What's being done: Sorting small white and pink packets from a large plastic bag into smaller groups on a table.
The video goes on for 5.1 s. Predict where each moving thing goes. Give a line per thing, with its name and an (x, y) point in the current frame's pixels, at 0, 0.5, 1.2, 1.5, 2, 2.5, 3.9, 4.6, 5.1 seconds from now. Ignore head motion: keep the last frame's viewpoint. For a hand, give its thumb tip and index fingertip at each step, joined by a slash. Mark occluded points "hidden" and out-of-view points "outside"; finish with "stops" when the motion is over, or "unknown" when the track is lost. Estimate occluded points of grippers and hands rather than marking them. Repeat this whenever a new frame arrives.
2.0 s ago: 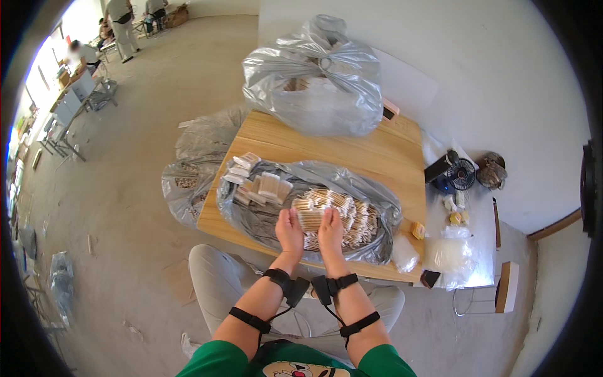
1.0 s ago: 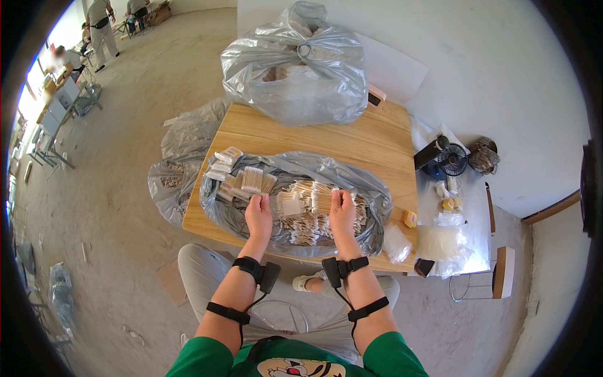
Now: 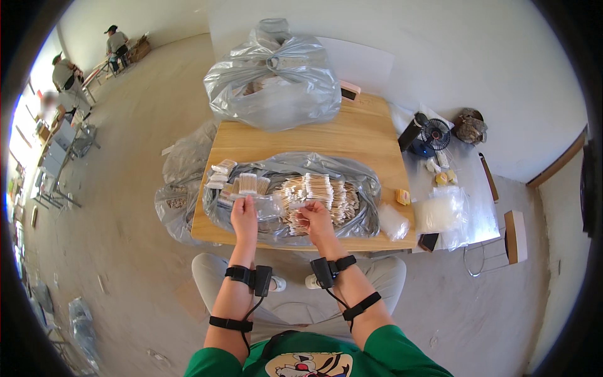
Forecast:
clear cotton swab packet: (268, 207) (267, 206) (319, 217) (369, 218) (384, 219) hidden hidden hidden hidden
clear cotton swab packet: (248, 184) (248, 184) (248, 184) (248, 184) (248, 184) (258, 186) (305, 211) stops
small yellow label: (295, 206) (356, 208) (398, 194) stops
left hand: (251, 196)/(252, 208) (247, 202)/(253, 206) (307, 200)/(309, 207) (364, 204)/(364, 209) (297, 204)/(297, 203) (261, 191)/(251, 175) (295, 210)/(296, 216) (310, 223)/(305, 224) (308, 225)/(306, 227)
right hand: (303, 207)/(303, 206) (364, 208)/(365, 206) (403, 197)/(407, 192) (386, 216)/(388, 210) (395, 220)/(400, 213) (379, 221)/(383, 205) (319, 200)/(321, 191) (315, 225)/(313, 215) (312, 226)/(314, 216)

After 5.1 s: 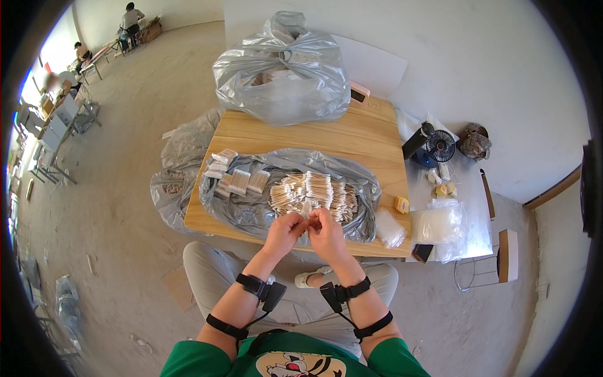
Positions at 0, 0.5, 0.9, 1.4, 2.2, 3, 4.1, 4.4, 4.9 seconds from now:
clear cotton swab packet: (306, 213) (308, 217) (307, 210) (294, 204) (281, 205) (273, 208) (255, 201) (264, 209) (288, 215)
small yellow label: hidden hidden hidden hidden hidden hidden (309, 208) (371, 209) (397, 204)
left hand: (306, 224)/(303, 226) (303, 225)/(297, 225) (302, 218)/(294, 216) (292, 211)/(286, 208) (264, 192)/(262, 197) (253, 195)/(249, 204) (238, 190)/(238, 200) (246, 196)/(244, 209) (270, 198)/(268, 210)
right hand: (309, 226)/(313, 216) (319, 221)/(325, 211) (323, 217)/(321, 213) (307, 203)/(308, 195) (297, 198)/(292, 204) (296, 192)/(301, 201) (314, 212)/(314, 207) (378, 214)/(377, 209) (401, 204)/(402, 203)

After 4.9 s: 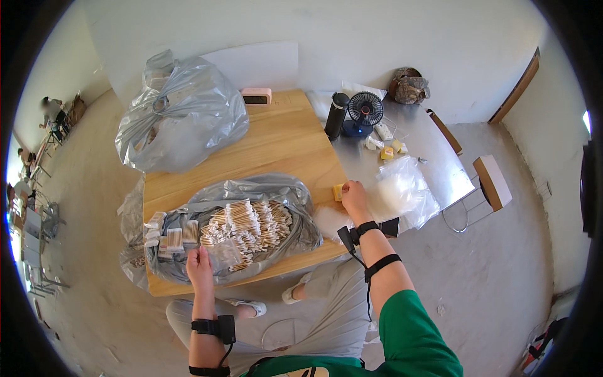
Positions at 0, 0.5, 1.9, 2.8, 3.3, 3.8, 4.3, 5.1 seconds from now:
clear cotton swab packet: (223, 255) (286, 245) (337, 227) hidden hidden hidden hidden hidden
clear cotton swab packet: (174, 238) (174, 238) (174, 235) (221, 262) (227, 259) (225, 246) (217, 250) (211, 252)
left hand: (202, 246)/(206, 258) (272, 232)/(269, 240) (181, 243)/(177, 242) (221, 258)/(224, 265) (228, 261)/(228, 265) (219, 258)/(214, 259) (222, 254)/(215, 250) (201, 245)/(205, 246)
right hand: (344, 188)/(345, 187) (305, 236)/(305, 225) (311, 215)/(311, 201) (228, 262)/(224, 249) (236, 255)/(230, 247) (244, 245)/(240, 240) (225, 243)/(223, 237) (214, 242)/(214, 240)

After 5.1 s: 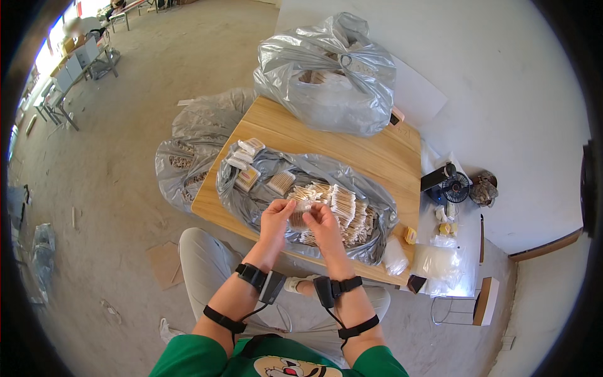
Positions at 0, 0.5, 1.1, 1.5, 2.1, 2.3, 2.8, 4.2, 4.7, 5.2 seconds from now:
clear cotton swab packet: (301, 215) (299, 212) (304, 225) (297, 219) (297, 218) (293, 213) (283, 202) (250, 206) (271, 208) (319, 229)
small yellow label: hidden hidden hidden hidden hidden hidden hidden (288, 198) (405, 236) (405, 232)
left hand: (293, 201)/(294, 204) (284, 198)/(285, 201) (293, 208)/(285, 216) (288, 206)/(282, 215) (281, 202)/(277, 214) (272, 198)/(268, 210) (263, 189)/(260, 200) (232, 188)/(236, 201) (251, 191)/(253, 202) (305, 205)/(305, 216)
right hand: (311, 209)/(311, 207) (298, 222)/(301, 212) (320, 217)/(317, 220) (308, 211)/(308, 213) (317, 207)/(313, 210) (323, 203)/(321, 208) (336, 191)/(335, 197) (294, 210)/(291, 202) (405, 241)/(409, 235) (409, 235)/(414, 230)

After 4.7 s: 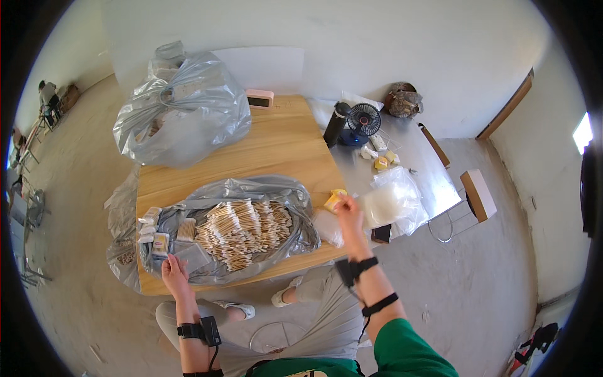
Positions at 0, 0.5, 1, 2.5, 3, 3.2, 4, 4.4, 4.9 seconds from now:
clear cotton swab packet: (192, 257) (236, 252) (331, 226) hidden hidden hidden hidden hidden hidden
clear cotton swab packet: (161, 244) (161, 244) (161, 244) (236, 248) (235, 253) (237, 255) (243, 253) (232, 249) (227, 242)
left hand: (168, 254)/(176, 261) (208, 241)/(215, 249) (306, 213)/(306, 216) (229, 254)/(224, 246) (223, 259)/(228, 265) (232, 255)/(236, 260) (239, 262)/(236, 262) (218, 254)/(210, 256) (225, 251)/(218, 250)
right hand: (337, 206)/(337, 198) (343, 195)/(345, 187) (342, 226)/(344, 220) (237, 245)/(236, 236) (243, 243)/(245, 234) (237, 262)/(233, 253) (250, 252)/(245, 245) (247, 243)/(242, 239) (232, 240)/(232, 234)

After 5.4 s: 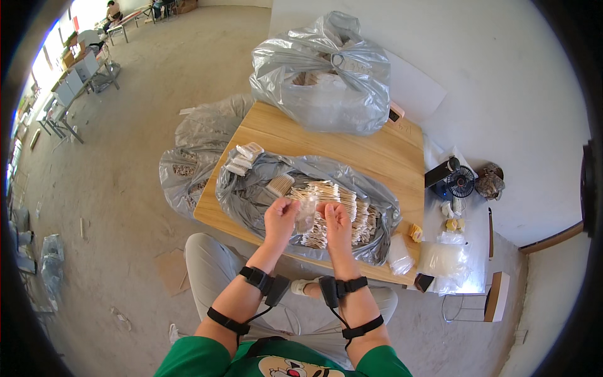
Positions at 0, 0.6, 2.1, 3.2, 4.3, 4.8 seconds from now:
clear cotton swab packet: (305, 212) (302, 211) (269, 208) (410, 255) (401, 255) (401, 255)
clear cotton swab packet: (280, 185) (280, 185) (280, 185) (280, 185) (278, 184) (304, 208)
small yellow label: hidden hidden (313, 216) (417, 233) stops
left hand: (297, 203)/(295, 209) (283, 204)/(286, 209) (250, 203)/(251, 211) (392, 239)/(388, 239) (275, 194)/(271, 180) (304, 221)/(293, 195)
right hand: (329, 206)/(323, 206) (325, 203)/(317, 209) (322, 216)/(324, 219) (420, 244)/(424, 244) (377, 256)/(380, 247) (312, 217)/(318, 202)

